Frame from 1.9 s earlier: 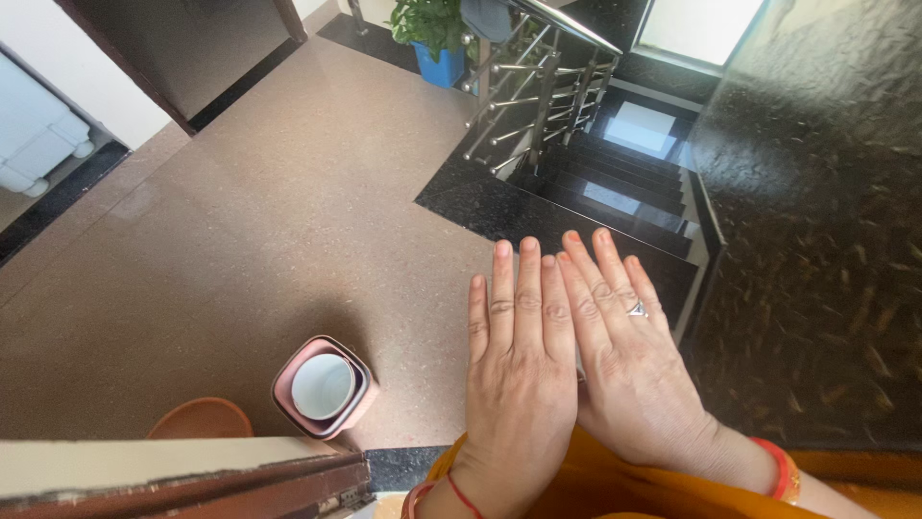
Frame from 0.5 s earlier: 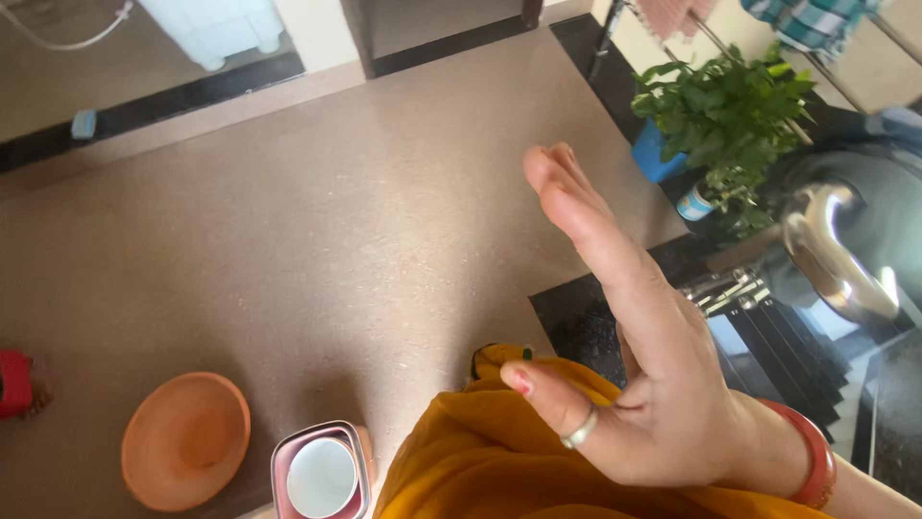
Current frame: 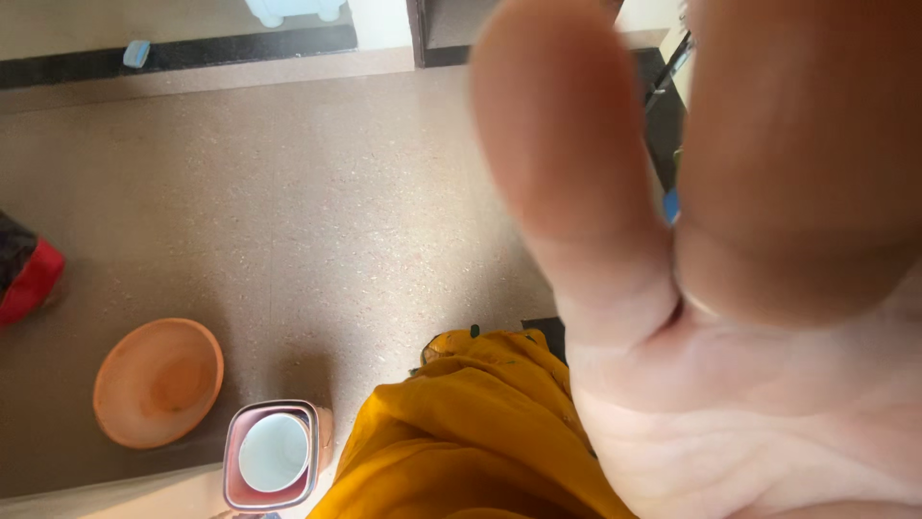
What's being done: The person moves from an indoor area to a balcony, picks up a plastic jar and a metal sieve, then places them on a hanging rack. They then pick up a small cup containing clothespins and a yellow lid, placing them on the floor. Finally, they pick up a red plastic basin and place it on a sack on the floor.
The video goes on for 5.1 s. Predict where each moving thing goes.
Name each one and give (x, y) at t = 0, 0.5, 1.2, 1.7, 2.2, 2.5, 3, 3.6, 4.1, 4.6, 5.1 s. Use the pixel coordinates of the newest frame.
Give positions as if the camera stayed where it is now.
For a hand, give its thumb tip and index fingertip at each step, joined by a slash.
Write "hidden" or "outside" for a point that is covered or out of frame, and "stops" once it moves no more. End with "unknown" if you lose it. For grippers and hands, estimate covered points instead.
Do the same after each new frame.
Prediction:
right hand: (520, 436)/(583, 156) (471, 360)/(496, 176) (517, 338)/(523, 245) (535, 328)/(529, 265) (523, 350)/(537, 273) (537, 383)/(558, 300) (541, 417)/(541, 353) (496, 251)/(488, 145) (508, 216)/(510, 98) (534, 168)/(524, 41) (521, 154)/(515, 19)

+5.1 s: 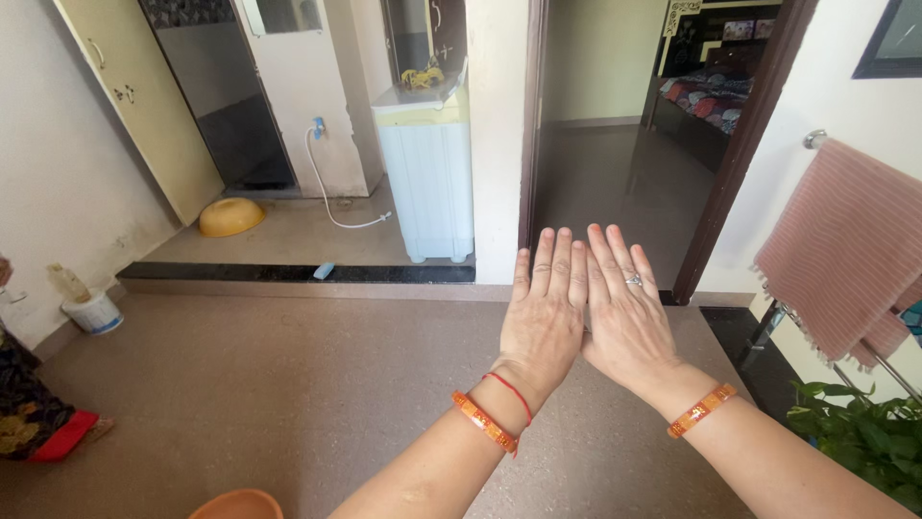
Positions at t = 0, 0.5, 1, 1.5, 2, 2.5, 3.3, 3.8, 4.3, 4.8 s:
left hand: (571, 309)/(578, 244) (568, 303)/(573, 236) (555, 302)/(551, 228) (515, 302)/(508, 228) (310, 348)/(263, 278) outside unknown
right hand: (577, 317)/(587, 241) (575, 317)/(585, 237) (567, 313)/(561, 232) (528, 315)/(520, 227) (326, 362)/(273, 266) outside unknown

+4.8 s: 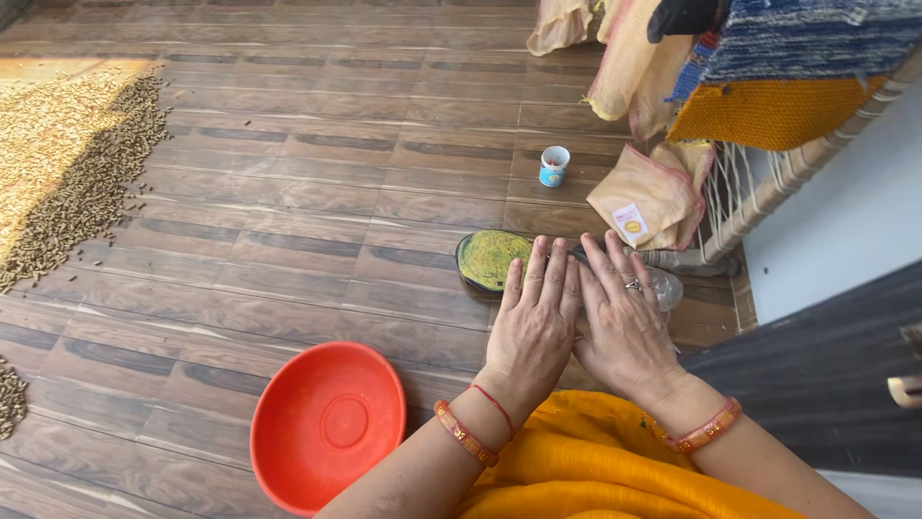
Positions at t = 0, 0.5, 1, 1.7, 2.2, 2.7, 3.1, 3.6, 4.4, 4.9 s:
clear plastic jar: (661, 288) (661, 288) (661, 288) (661, 288) (620, 269) (634, 262) (622, 263) (618, 270) (614, 259) (624, 253)
red jar lid: (602, 275) (602, 275) (602, 275) (602, 275) (602, 275) (602, 275) (596, 293) (596, 303) (621, 259) (638, 249)
red and white toothbrush: hidden (643, 276) (643, 276) (643, 276) (643, 276) (643, 276) (643, 276) (614, 320) (601, 368) (601, 368)
left hand: (566, 310)/(568, 254) (527, 202)/(531, 168) (542, 233)/(555, 212) (608, 269)/(612, 243) (624, 270)/(609, 259) (623, 238)/(620, 248) (604, 264)/(606, 251) (607, 267)/(605, 257) (613, 277)/(614, 265) (611, 253)/(601, 254)
right hand: (570, 326)/(579, 251) (535, 214)/(536, 165) (540, 249)/(557, 216) (594, 282)/(614, 291) (625, 276)/(626, 296) (601, 289)/(639, 300) (586, 297)/(620, 297) (587, 311)/(601, 314) (604, 280)/(625, 259) (615, 275)/(643, 259)

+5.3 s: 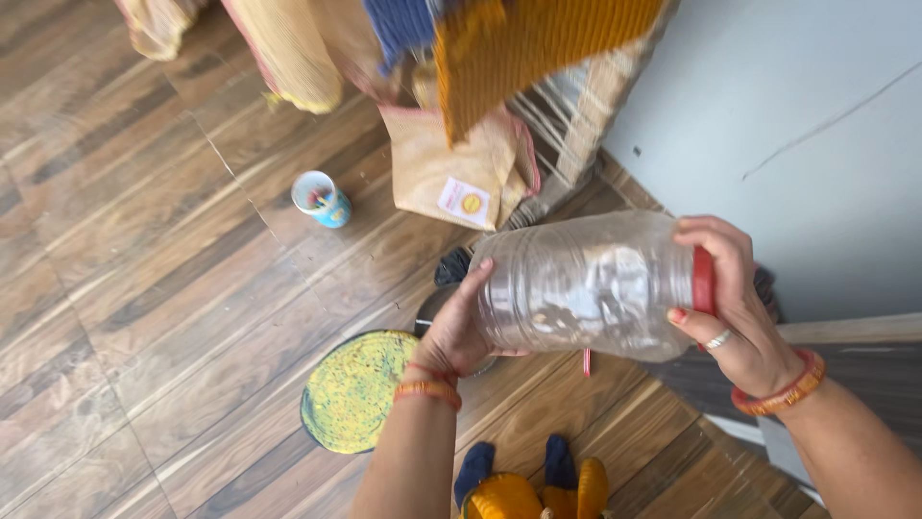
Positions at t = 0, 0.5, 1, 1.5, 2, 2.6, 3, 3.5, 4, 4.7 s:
clear plastic jar: (583, 285) outside hidden hidden hidden hidden hidden hidden hidden hidden
left hand: (488, 259)/(522, 270) (286, 459)/(353, 349) outside outside unknown
right hand: (670, 308)/(680, 240) (808, 378)/(738, 244) unknown

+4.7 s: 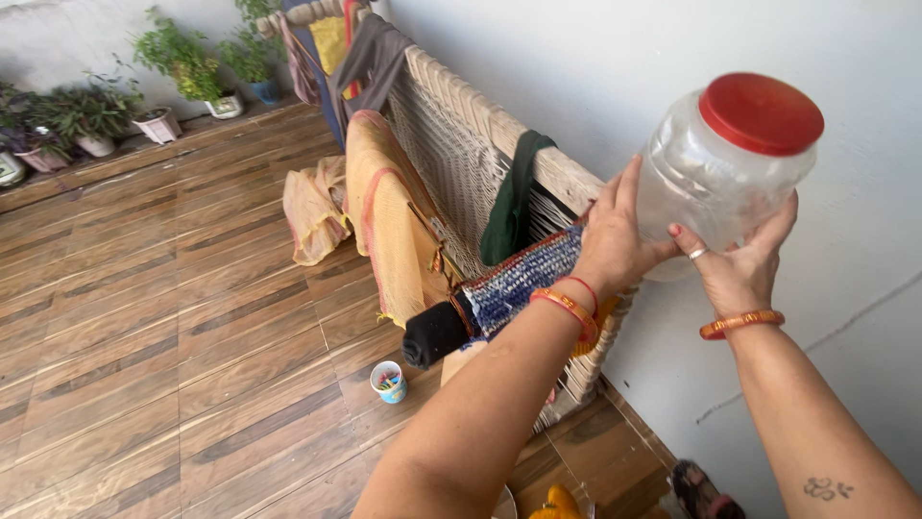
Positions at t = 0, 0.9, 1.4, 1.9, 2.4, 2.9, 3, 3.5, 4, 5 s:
clear plastic jar: (720, 183) (640, 487) (620, 476) (604, 461) (585, 456) stops
red jar lid: (761, 112) (681, 479) (608, 503) (598, 472) (604, 430) stops
round metal sieve: (503, 505) (503, 505) (503, 505) (503, 505) (503, 505) (482, 512) (492, 513) (528, 500) (572, 408) (597, 187)
left hand: (687, 248)/(630, 152) (587, 514)/(596, 433) (568, 481)/(565, 470) (581, 475)/(572, 447) (517, 498)/(499, 475) (446, 496)/(440, 486) (443, 488)/(431, 492) (445, 487)/(451, 486) (458, 416)/(445, 396) (524, 189)/(511, 192)
right hand: (669, 233)/(786, 180) outside outside (596, 491)/(604, 498) (549, 506)/(559, 517) outside outside outside (689, 420)/(702, 380) (666, 177)/(679, 163)

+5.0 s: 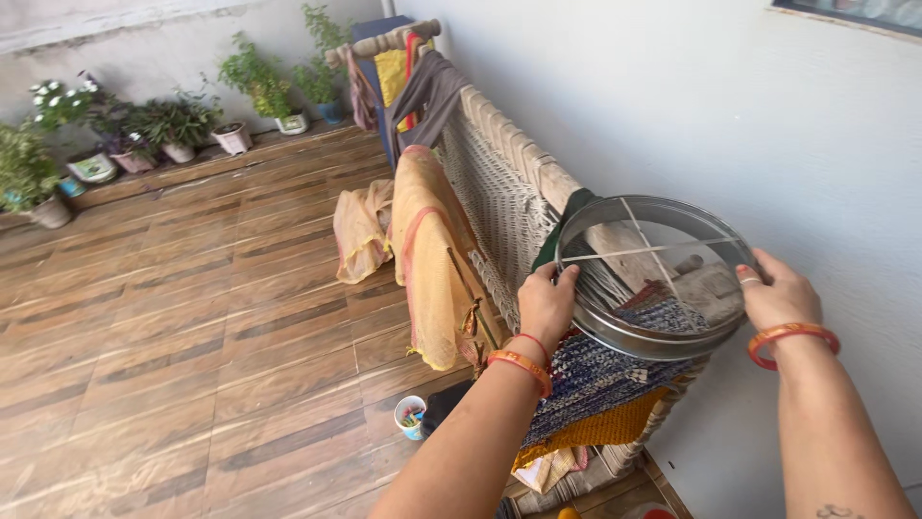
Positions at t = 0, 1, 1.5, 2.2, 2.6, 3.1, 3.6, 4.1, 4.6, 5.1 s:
round metal sieve: (655, 275) (531, 278) (464, 280) hidden hidden hidden hidden hidden hidden hidden
small blue cup of clothespins: (411, 418) (411, 418) (411, 418) (411, 418) (411, 418) (411, 418) (395, 515) outside outside outside
left hand: (573, 266)/(558, 264) outside/(291, 499) outside/(263, 499) (260, 437)/(274, 423) (304, 443)/(317, 434) (379, 472)/(389, 469) outside outside outside outside
right hand: (737, 265)/(754, 250) (358, 451)/(355, 406) outside/(336, 487) (284, 450)/(306, 430) (304, 454)/(328, 443) outside outside outside outside outside

